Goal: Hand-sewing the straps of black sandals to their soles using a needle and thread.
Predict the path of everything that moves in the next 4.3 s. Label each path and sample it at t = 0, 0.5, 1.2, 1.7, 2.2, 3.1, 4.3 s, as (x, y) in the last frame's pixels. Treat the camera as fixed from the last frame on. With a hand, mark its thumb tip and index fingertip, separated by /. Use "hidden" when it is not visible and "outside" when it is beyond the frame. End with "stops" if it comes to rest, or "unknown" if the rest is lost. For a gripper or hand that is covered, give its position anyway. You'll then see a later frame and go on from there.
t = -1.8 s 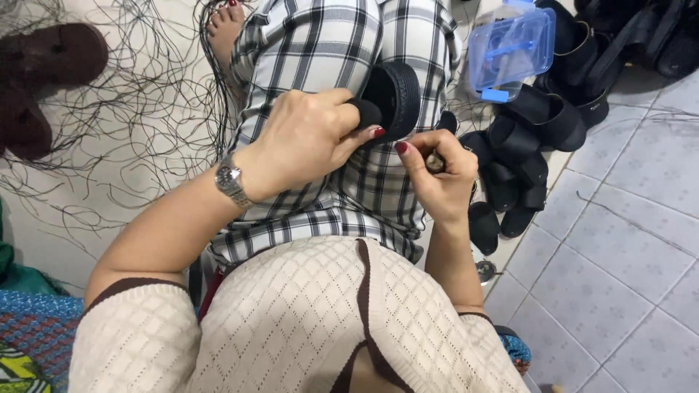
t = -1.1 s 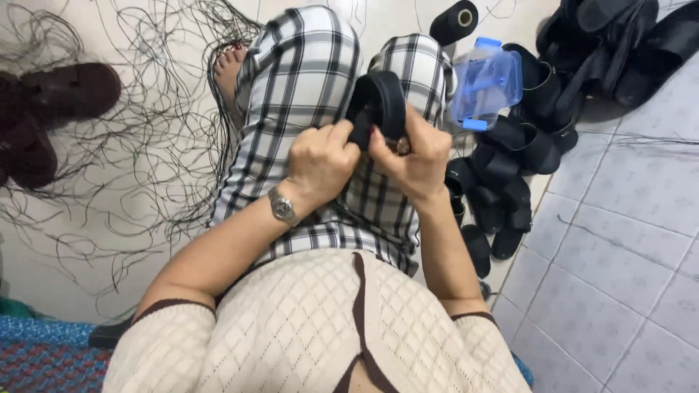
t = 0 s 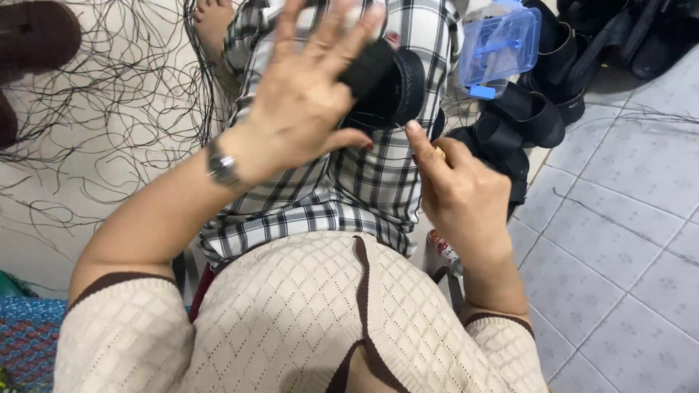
black sandal: (395, 91) (404, 88) (401, 90) (401, 90) (401, 103) (398, 104) (388, 98)
wooden-handled sewing awl: (435, 152) (420, 140) (420, 133) (413, 139) (442, 183) (443, 187) (635, 244)
black sewing thread: hidden hidden (377, 119) (389, 128) (401, 157) (398, 163) hidden
left hand: (365, 137)/(378, 56) (372, 116)/(384, 82) (370, 131)/(341, 138) (375, 146)/(382, 124) (391, 142)/(358, 144) (394, 142)/(363, 144) outside
right hand: (430, 155)/(413, 120) (418, 145)/(409, 121) (417, 139)/(421, 127) (416, 143)/(408, 127) (404, 183)/(408, 179) (397, 195)/(413, 174) (689, 257)/(679, 256)

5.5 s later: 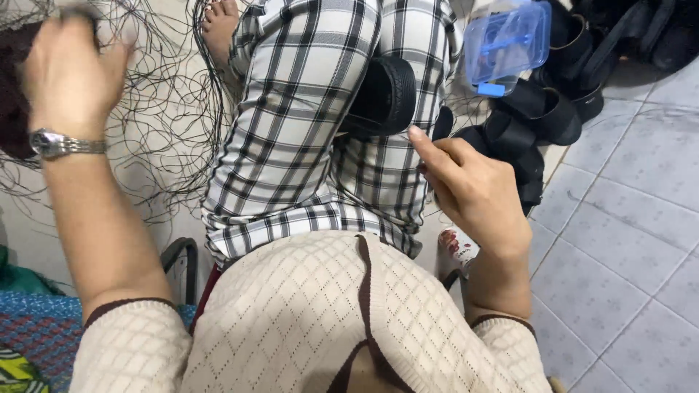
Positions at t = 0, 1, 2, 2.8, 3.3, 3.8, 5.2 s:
black sandal: (386, 97) (392, 95) (393, 110) (384, 111) (391, 111) (384, 100) (384, 100)
wooden-handled sewing awl: (430, 159) (413, 139) (410, 158) (428, 192) (449, 193) (654, 223) (435, 151)
black sewing thread: hidden hidden (386, 148) (387, 167) (394, 178) hidden hidden
left hand: (127, 38)/(89, 24) (366, 128)/(386, 77) (366, 147)/(370, 128) (375, 151)/(349, 155) (365, 163)/(353, 156) (55, 28)/(37, 33) (121, 71)/(75, 61)
right hand: (430, 162)/(415, 129) (412, 146)/(399, 125) (408, 157)/(402, 146) (392, 189)/(400, 174) (427, 191)/(415, 182) (685, 210)/(684, 221) (428, 150)/(406, 124)

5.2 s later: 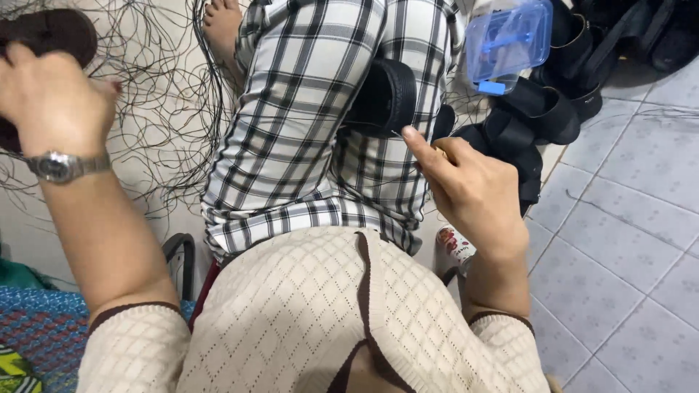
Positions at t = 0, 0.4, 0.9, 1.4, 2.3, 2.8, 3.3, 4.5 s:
black sandal: (386, 98) (391, 103) (393, 102) (385, 109) (393, 118) (395, 122) (380, 108) (380, 108)
wooden-handled sewing awl: (437, 154) (435, 161) (412, 143) (407, 163) (436, 190) (447, 185) (601, 211) (432, 174)
black sewing thread: hidden hidden hidden (383, 162) (390, 174) (404, 170) (478, 173) hidden
left hand: (121, 70)/(74, 60) (374, 143)/(374, 94) (380, 129)/(383, 90) (363, 179)/(370, 152) (376, 150)/(374, 148) (372, 164)/(360, 159) (77, 49)/(47, 35) (158, 54)/(125, 66)
right hand: (430, 153)/(408, 127) (436, 168)/(407, 130) (410, 146)/(398, 125) (407, 164)/(400, 150) (400, 184)/(402, 179) (426, 187)/(418, 186) (649, 193)/(662, 189) (429, 179)/(412, 148)

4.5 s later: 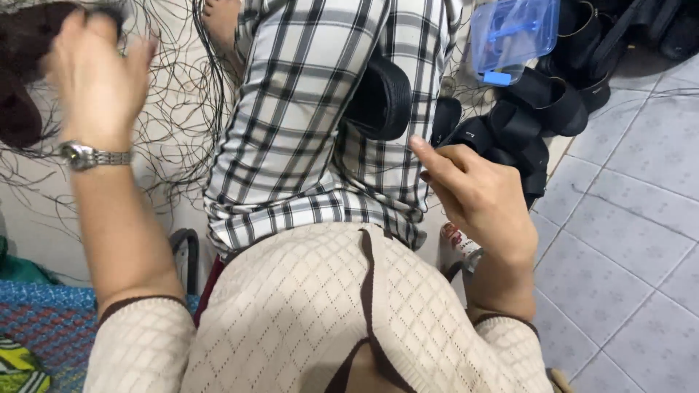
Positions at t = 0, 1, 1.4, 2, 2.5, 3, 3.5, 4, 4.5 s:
black sandal: (380, 98) (388, 101) (380, 99) (380, 99) (385, 110) (383, 110) (391, 118) (376, 108) (377, 112)
wooden-handled sewing awl: (435, 166) (414, 145) (409, 154) (419, 162) (449, 197) (433, 197) (461, 187) (593, 207) (421, 177)
black sewing thread: hidden hidden (372, 135) (384, 149) (396, 173) (391, 174) (421, 198) (401, 179) (381, 159)
left hand: (148, 40)/(114, 53) (386, 122)/(375, 88) (369, 141)/(347, 130) (360, 159)/(369, 141) (376, 149)/(360, 144) (374, 149)/(364, 138) (366, 155)/(359, 150) (105, 34)/(54, 25) (367, 146)/(330, 152)
right hand: (431, 171)/(414, 139) (416, 157)/(399, 132) (405, 164)/(404, 141) (428, 168)/(401, 150) (408, 207)/(412, 198) (396, 203)/(406, 189) (440, 188)/(435, 188) (608, 188)/(624, 196) (386, 168)/(395, 161)

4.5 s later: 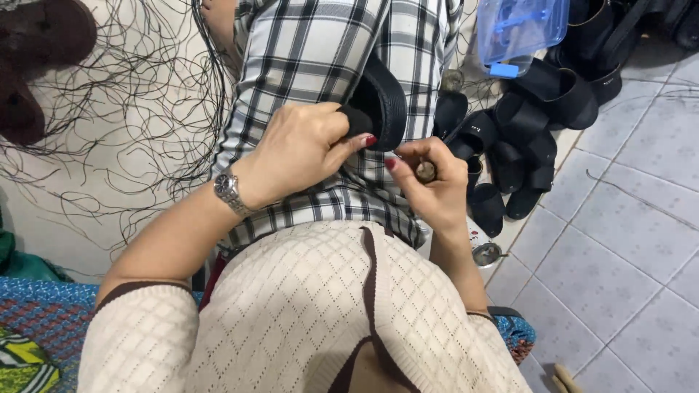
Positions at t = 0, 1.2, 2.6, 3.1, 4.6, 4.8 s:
wooden-handled sewing awl: (425, 170) (436, 155) (408, 160) (467, 219) (447, 173) (431, 178)
left hand: (370, 140)/(332, 147) (369, 151)/(363, 90) (352, 180)/(359, 172) (371, 167)/(368, 158) (348, 152)/(339, 157) (362, 143)/(337, 154)
right hand: (389, 162)/(398, 155) (432, 164)/(403, 130) (410, 160)/(405, 147) (459, 213)/(437, 172) (427, 170)/(444, 139) (400, 165)/(405, 168)

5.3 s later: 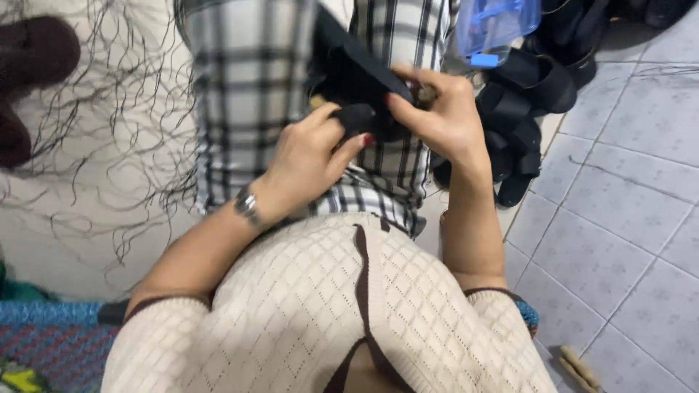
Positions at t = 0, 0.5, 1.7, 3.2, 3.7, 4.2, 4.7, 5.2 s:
black sandal: (358, 76) (355, 65) (377, 82) (381, 89) (374, 87) (374, 87) (371, 92) (372, 98)
wooden-handled sewing awl: (423, 95) (466, 116) (438, 141) (407, 133) (403, 152) (412, 159) (426, 173) (432, 172)
black sewing thread: (430, 128) (481, 98) hidden hidden (369, 141) (383, 147) hidden hidden
left hand: (358, 137)/(349, 135) (362, 145)/(366, 131) (355, 103)/(326, 96) (380, 97)/(358, 87) (350, 156)/(331, 157) (362, 169)/(366, 155) (372, 151)/(348, 152) (377, 150)/(364, 140)
right hand: (394, 107)/(397, 74) (431, 125)/(436, 77) (432, 148)/(405, 117) (410, 135)/(398, 117) (398, 156)/(400, 145) (411, 163)/(400, 148) (393, 171)/(395, 168) (398, 170)/(400, 176)

